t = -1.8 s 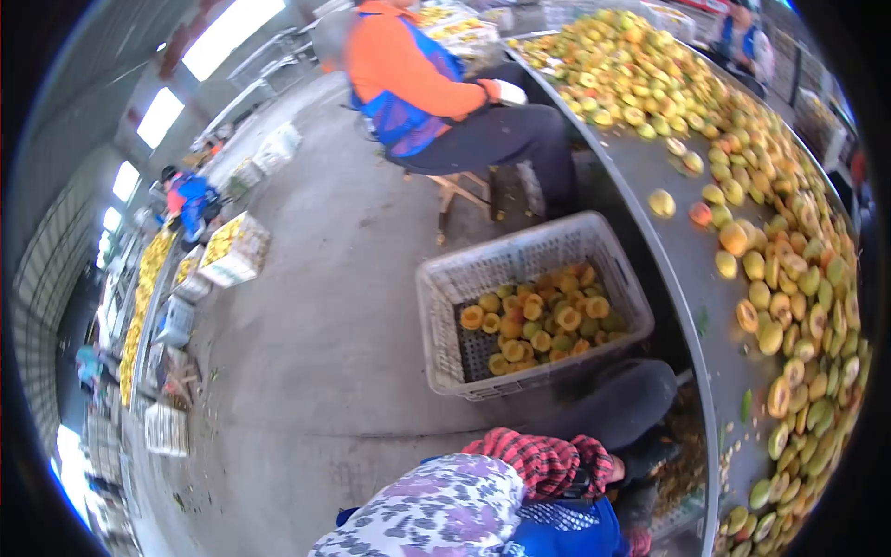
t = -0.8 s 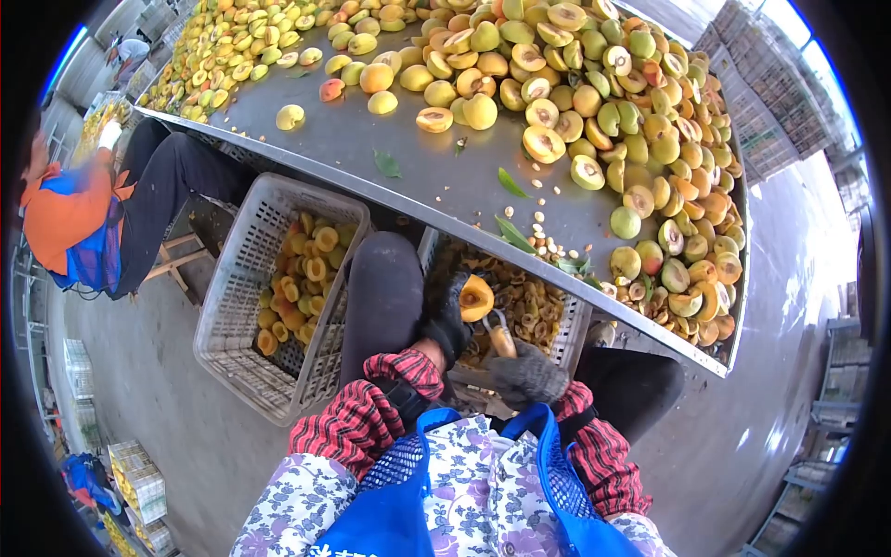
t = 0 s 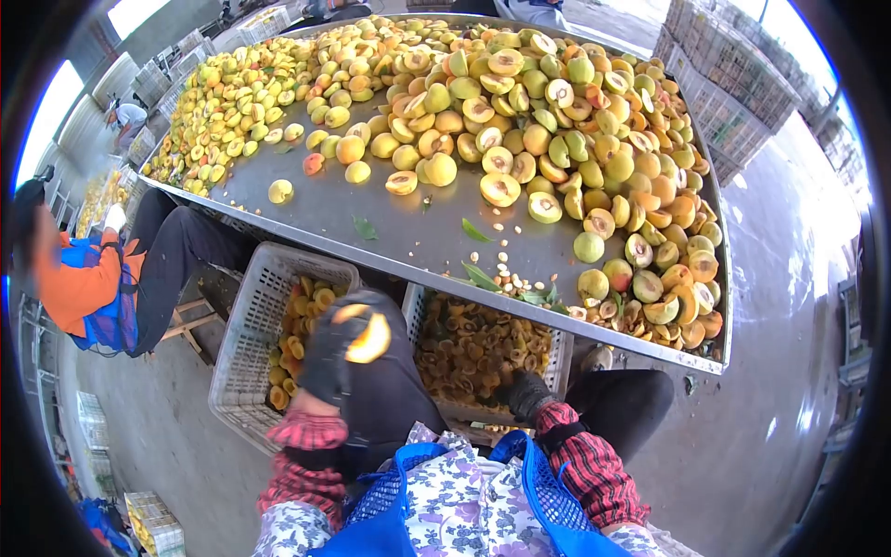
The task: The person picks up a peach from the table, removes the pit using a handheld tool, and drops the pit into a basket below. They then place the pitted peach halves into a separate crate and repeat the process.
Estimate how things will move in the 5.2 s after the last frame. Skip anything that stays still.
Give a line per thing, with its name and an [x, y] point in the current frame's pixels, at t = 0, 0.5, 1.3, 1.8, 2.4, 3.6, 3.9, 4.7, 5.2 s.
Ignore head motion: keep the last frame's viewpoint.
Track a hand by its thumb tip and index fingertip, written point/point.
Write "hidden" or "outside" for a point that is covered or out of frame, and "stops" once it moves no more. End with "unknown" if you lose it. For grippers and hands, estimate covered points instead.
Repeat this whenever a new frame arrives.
wooden-handled pitting tool: hidden hidden [542, 296] [536, 331] [515, 339] [496, 358] [498, 363] [514, 369] [502, 383]
orange peach half: [401, 182] [406, 182] [508, 310] [486, 314] [500, 326] [492, 343] [494, 346] [482, 344] hidden
left hand: [366, 323]/[371, 306] [401, 175]/[385, 166] [512, 329]/[530, 300] [477, 271]/[512, 277] [497, 300]/[515, 290] [501, 330]/[508, 319] [501, 315]/[519, 329] [483, 321]/[484, 307] [430, 202]/[421, 184]
right hand: [498, 391]/[510, 386] [492, 383]/[502, 386] [522, 314]/[525, 305] [517, 353]/[522, 342] [502, 367]/[519, 355] [487, 385]/[497, 378] [487, 385]/[491, 390] [508, 399]/[505, 399] [499, 397]/[504, 389]

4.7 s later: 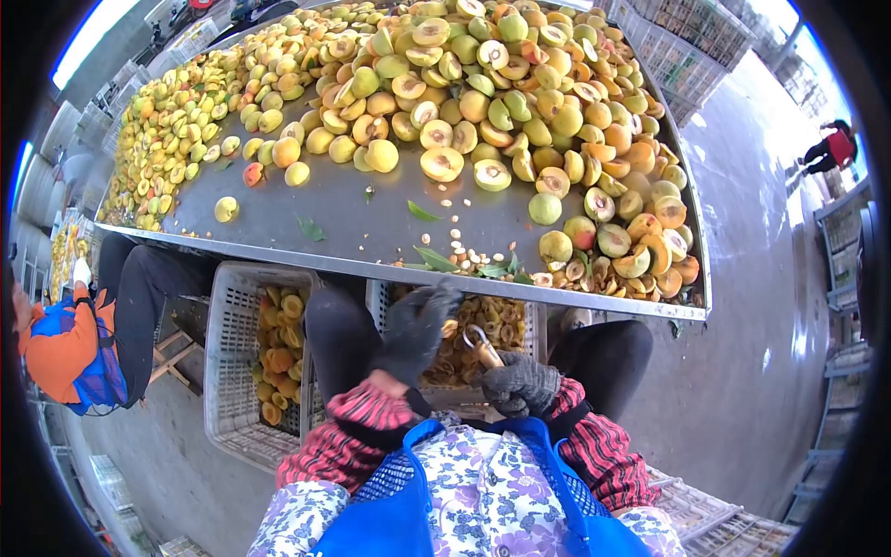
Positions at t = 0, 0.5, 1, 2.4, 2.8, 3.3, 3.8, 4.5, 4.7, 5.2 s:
wooden-handled pitting tool: [484, 350] [478, 362] [484, 345] [495, 324] [487, 326] [471, 345] [469, 347] [477, 352] [468, 359] [503, 347]
yellow peach half: [441, 163] [441, 163] [446, 170] [470, 313] [471, 316] [461, 331] [464, 329] [333, 311] hidden hidden
left hand: [442, 308]/[441, 292] [365, 194]/[355, 176] [453, 184]/[450, 155] [454, 283]/[483, 271] [455, 286]/[477, 273] [469, 316]/[483, 298] [466, 317]/[469, 297] [318, 288]/[333, 278] [283, 278]/[278, 274] [519, 179]/[496, 157]
right hand: [484, 381]/[482, 381] [478, 377]/[483, 367] [484, 363]/[491, 357] [485, 347]/[497, 337] [475, 356]/[489, 340] [462, 373]/[473, 359] [460, 377]/[461, 379] [470, 379]/[471, 376] [468, 384]/[474, 376] [496, 368]/[503, 365]

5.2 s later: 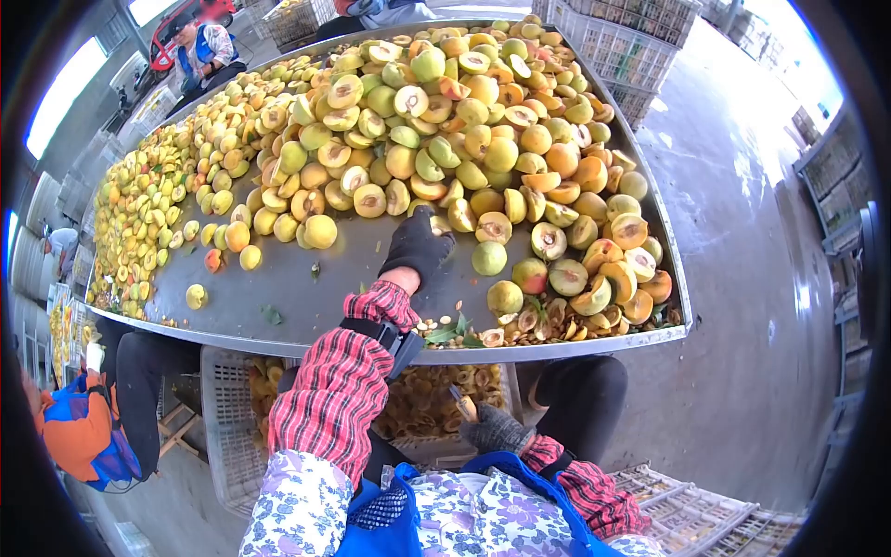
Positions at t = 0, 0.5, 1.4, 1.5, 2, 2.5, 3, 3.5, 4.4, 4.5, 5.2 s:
wooden-handled pitting tool: [465, 405] [455, 389] [428, 408] [428, 409] [429, 404] [425, 412] [416, 412] [413, 412] [426, 413] [426, 414] [422, 419]
yellow-green peach half: [440, 226] [421, 338] [392, 404] [388, 407] [406, 402] [407, 404] [407, 398] [402, 399] [422, 399] stops
left hand: [451, 237]/[426, 217] [401, 317]/[422, 307] [372, 379]/[401, 363] [370, 385]/[400, 367] [382, 379]/[405, 361] [399, 389]/[410, 377] [394, 385]/[404, 378] [391, 380]/[401, 387] [419, 389]/[426, 382] [420, 391]/[425, 381] [426, 399]/[429, 382]
right hand: [459, 428]/[469, 421] [446, 425]/[449, 414] [420, 438]/[436, 425] [420, 439]/[436, 426] [416, 430]/[419, 403] [414, 438]/[429, 423] [414, 437]/[428, 421] [407, 432]/[416, 421] [428, 440]/[430, 443] [429, 441]/[432, 440] [421, 450]/[422, 449]

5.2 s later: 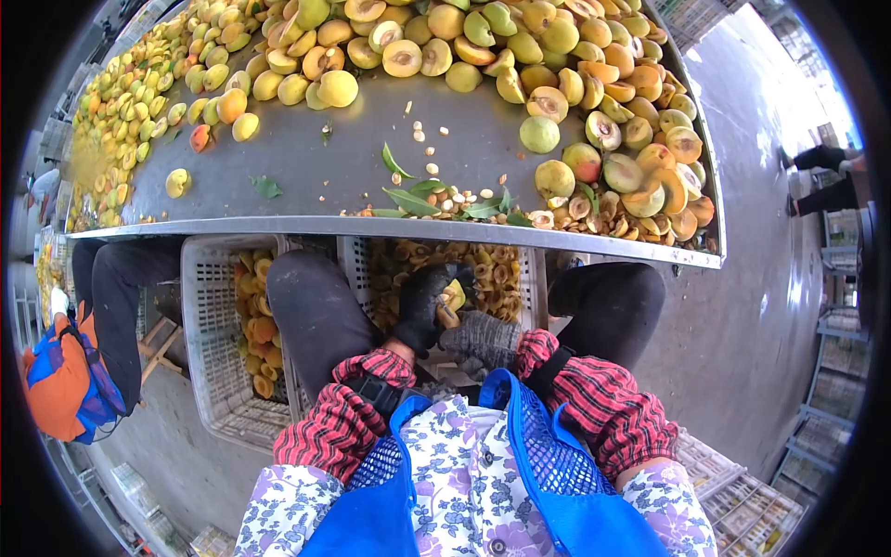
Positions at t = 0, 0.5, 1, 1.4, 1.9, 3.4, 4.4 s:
wooden-handled pitting tool: [447, 315] [458, 322] [461, 315] [464, 309] [467, 303] [447, 312] [416, 294]
yellow-green peach half: [451, 295] [413, 283] [218, 310] hidden hidden hidden hidden
pale yellow peach: [337, 88] [337, 88] [337, 88] [337, 88] [334, 106] [428, 293] [409, 277]
pale yellow peach half: hidden hidden hidden hidden [319, 118] [335, 136] [335, 136]
left hand: [454, 289]/[458, 270] [414, 262]/[429, 258] [206, 293]/[209, 274] [307, 118]/[318, 78] [323, 75]/[359, 76] [431, 276]/[438, 256] [396, 260]/[404, 252]
right hand: [445, 353]/[445, 352] [454, 352]/[452, 349] [486, 353]/[477, 341] [477, 344]/[480, 332] [471, 334]/[479, 315] [441, 349]/[454, 326] [404, 327]/[426, 307]

